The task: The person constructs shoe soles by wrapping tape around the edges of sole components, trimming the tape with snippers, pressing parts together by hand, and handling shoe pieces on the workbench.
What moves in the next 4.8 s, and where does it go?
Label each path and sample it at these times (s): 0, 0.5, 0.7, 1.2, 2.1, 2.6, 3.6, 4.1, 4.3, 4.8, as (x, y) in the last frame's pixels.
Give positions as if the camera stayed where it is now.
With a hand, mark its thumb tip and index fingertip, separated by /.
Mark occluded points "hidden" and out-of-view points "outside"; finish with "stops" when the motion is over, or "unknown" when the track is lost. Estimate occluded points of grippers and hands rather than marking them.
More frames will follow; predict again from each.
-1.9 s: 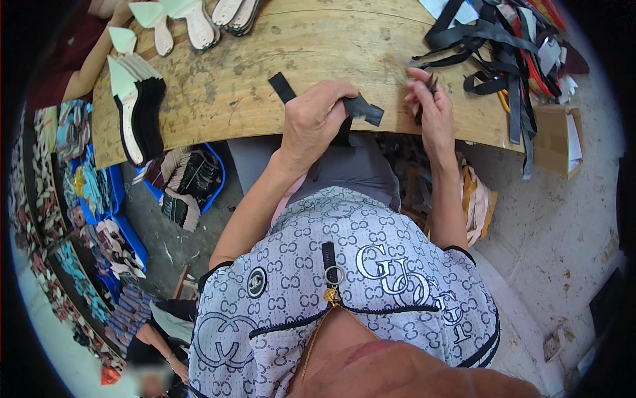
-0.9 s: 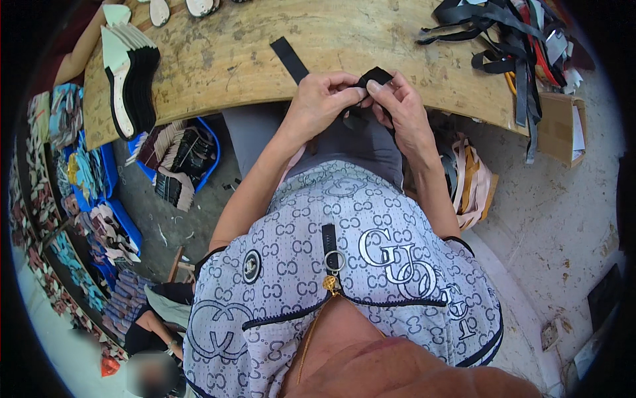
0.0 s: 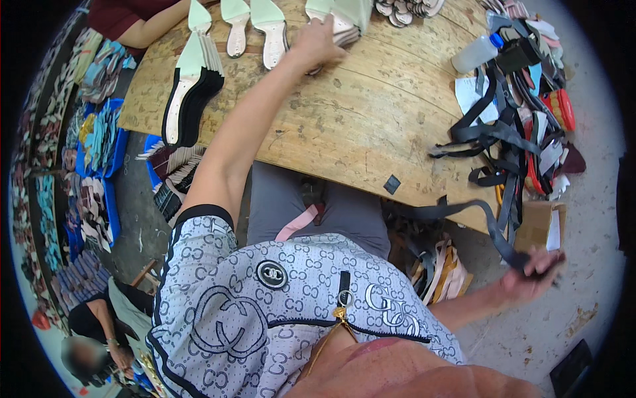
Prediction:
black thread snips: (553, 269) (447, 121) (395, 81) (452, 96) (387, 147) (379, 163) (400, 161) (396, 213) (399, 196) (410, 203)
short black tape strip: (475, 206) (407, 131) (395, 141) (415, 140) (357, 161) (350, 175) (369, 177) (378, 178) (379, 175) (376, 200)
pink insole with pale green pointed toe: hidden hidden (370, 91) (416, 74) (325, 162) (330, 175) (372, 198) (330, 175) (363, 178) (355, 225)
stack of pink and green insoles: (340, 20) (350, 90) (348, 95) (304, 66) (329, 52) stops
left hand: (346, 54)/(327, 16) (343, 123)/(337, 81) (342, 132)/(336, 88) (318, 87)/(299, 57) (333, 129)/(334, 127) (339, 150)/(335, 139) (347, 199)/(396, 156) (337, 167)/(339, 192) (353, 231)/(346, 203) (324, 257)/(330, 214)
right hand: (559, 266)/(561, 250) (392, 60)/(396, 63) (377, 71)/(377, 76) (445, 85)/(435, 97) (367, 133)/(365, 124) (365, 145)/(361, 152) (380, 160)/(376, 169) (379, 199)/(367, 199) (384, 181)/(373, 185) (398, 203)/(386, 194)

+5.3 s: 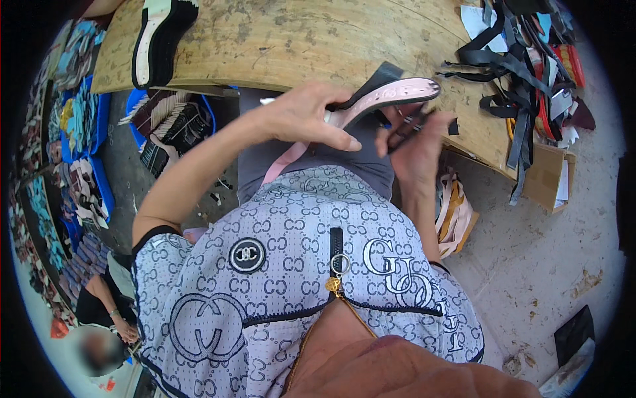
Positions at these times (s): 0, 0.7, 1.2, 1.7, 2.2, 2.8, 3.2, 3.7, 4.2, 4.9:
black thread snips: (409, 127) (417, 94) (426, 77) (436, 57) (415, 132) (397, 121) (404, 121) (415, 121) (451, 105) hidden
short black tape strip: (378, 78) (377, 99) (402, 86) (398, 53) (373, 54) (356, 51) (352, 63) (374, 107) (397, 91) (375, 134)
pink insole with pale green pointed toe: (353, 109) (349, 137) (357, 147) (331, 98) (304, 73) (333, 106) (341, 86) (388, 86) (391, 110) (355, 155)
left hand: (355, 148)/(346, 121) (343, 176)/(361, 124) (348, 146)/(336, 137) (376, 123)/(365, 67) (368, 83)/(353, 35) (344, 31)/(339, 19) (332, 33)/(334, 30) (368, 120)/(369, 72) (370, 141)/(383, 97) (326, 176)/(356, 136)
right hand: (444, 102)/(401, 96) (399, 78)/(382, 86) (423, 89)/(408, 97) (420, 36)/(389, 33) (403, 96)/(377, 88) (372, 89)/(365, 75) (323, 138)/(361, 76) (389, 109)/(398, 58) (433, 87)/(425, 91) (385, 144)/(373, 133)

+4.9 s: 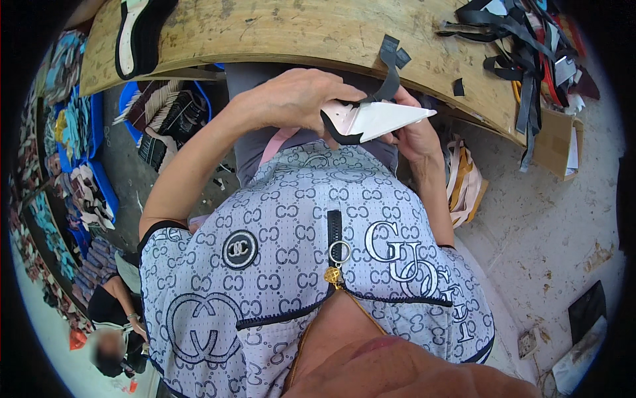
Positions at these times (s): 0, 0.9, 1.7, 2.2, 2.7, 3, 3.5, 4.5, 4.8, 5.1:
black thread snips: hidden (390, 47) (389, 33) (389, 25) (391, 40) (394, 42) (385, 45) outside outside outside
short black tape strip: (378, 95) (305, 102) (295, 47) (134, 11) (150, 13) (108, 44) stops
pink insole with pale green pointed toe: (358, 117) (331, 75) (306, 13) (129, 6) (139, 8) (103, 31) stops
left hand: (328, 143)/(357, 99) (333, 54)/(324, 62) (295, 3)/(316, 3) (142, 10)/(121, 16) (153, 23)/(123, 30) (142, 14)/(147, 25) (130, 19)/(144, 17) outside outside outside
right hand: (389, 105)/(374, 95) (366, 40)/(353, 50) (322, 17)/(326, 14) (374, 14)/(365, 34) (375, 25)/(367, 38) (377, 28)/(367, 42) (374, 35)/(366, 49) outside outside outside

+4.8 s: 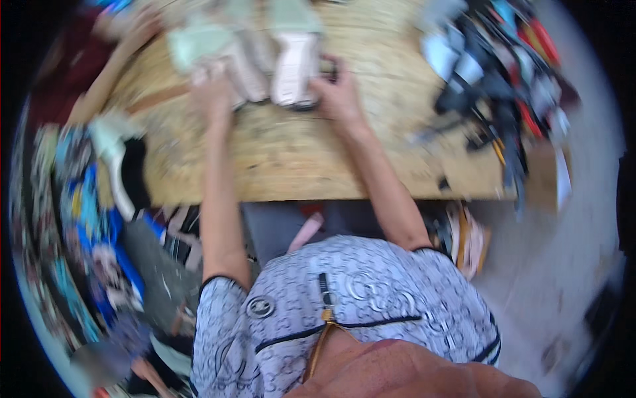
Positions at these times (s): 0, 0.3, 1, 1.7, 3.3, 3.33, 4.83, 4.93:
black thread snips: (329, 72) (378, 108) hidden hidden (321, 219) (323, 225) hidden hidden
stack of pink and green insoles: (300, 55) (349, 71) stops
pink insole with pale green pointed toe: (286, 55) (347, 66) (347, 66) hidden hidden hidden (332, 66) (332, 63)
long black tape strip: (442, 129) (442, 129) (400, 172) (241, 253) (289, 217) (291, 218) (432, 179) (421, 188)
pink insole with pale green pointed toe: (194, 60) (212, 86) (227, 104) stops
pink insole with pale green pointed toe: (219, 58) (238, 79) (244, 89) stops
left hand: (223, 65)/(205, 67) (248, 99)/(223, 84) (337, 180)/(395, 181) (153, 326)/(149, 322) (286, 234)/(294, 225) (286, 233)/(293, 224) (362, 30)/outside (361, 32)/outside
right hand: (309, 83)/(321, 59) (364, 110)/(376, 93) (357, 266)/(348, 257) (512, 73)/(516, 62) (316, 206)/(301, 203) (315, 211)/(302, 209) (363, 191)/(361, 194) (340, 229)/(349, 221)

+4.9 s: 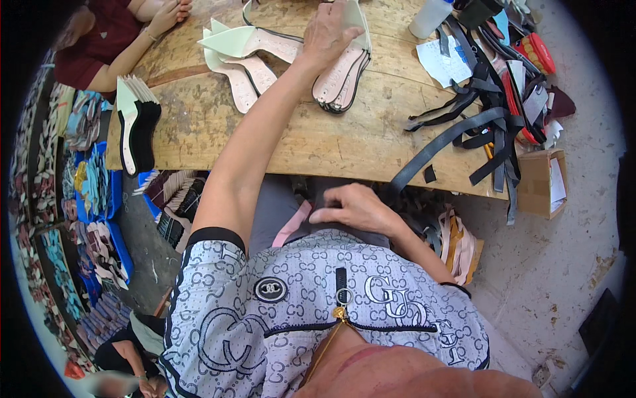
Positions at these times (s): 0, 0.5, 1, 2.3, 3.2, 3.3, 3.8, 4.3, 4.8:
black thread snips: hidden (379, 95) (373, 99) hidden hidden hidden (367, 207) (333, 154) (363, 155)
stack of pink and green insoles: (345, 65) (344, 69) (347, 63) (303, 113) stops
pink insole with pale green pointed toe: (334, 60) (334, 61) (336, 63) (299, 197) (273, 231) (274, 237) (292, 216) (296, 221) (309, 228)
long black tape strip: (407, 174) (354, 157) (348, 154) (326, 133) (288, 196) (284, 203) (321, 172) (309, 176) (343, 156)
left hand: (359, 31)/outside (361, 29)/(344, 13) (345, 19)/(347, 23) (295, 190)/(307, 147) (286, 259)/(288, 226) (286, 259)/(286, 224) (301, 239)/(299, 216) (316, 241)/(316, 201) (318, 211)/(321, 200)
right hand: (324, 200)/(335, 198) (369, 83)/(367, 94) (363, 94)/(359, 99) (310, 144)/(306, 151) (315, 169)/(302, 163) (328, 179)/(313, 173) (375, 173)/(344, 180) (328, 143)/(307, 157) (354, 148)/(341, 158)

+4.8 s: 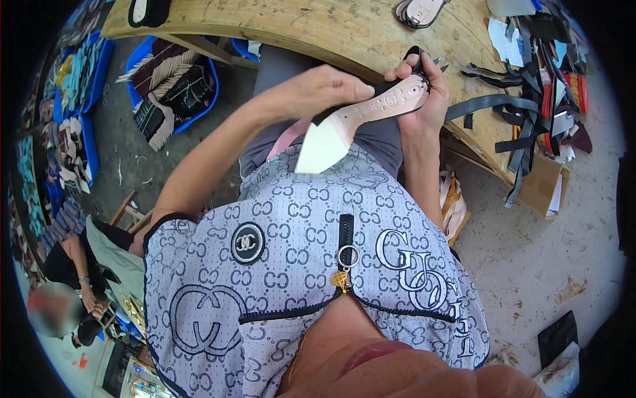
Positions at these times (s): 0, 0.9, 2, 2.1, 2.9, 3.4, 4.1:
black thread snips: (437, 68) (432, 20) (429, 88) (431, 88) (435, 82) (438, 78) (445, 69)
pink insole with pale green pointed toe: (360, 114) (330, 86) (375, 89) (375, 84) (391, 81) (391, 86) (391, 59)
long black tape strip: (415, 60) (391, 27) (422, 62) (415, 62) (419, 90) (401, 57) (418, 57)
left hand: (366, 104)/(364, 97) (366, 106)/(370, 62) (371, 10)/(372, 4) (368, 9)/(370, 5) (377, 114)/(378, 65) (360, 124)/(373, 72) (389, 132)/(375, 75)
right hand: (429, 57)/(414, 61) (419, 1)/(394, 5) (412, 69)/(396, 57) (413, 71)/(398, 56) (449, 58)/(412, 48) (427, 60)/(413, 67) (427, 47)/(408, 40)

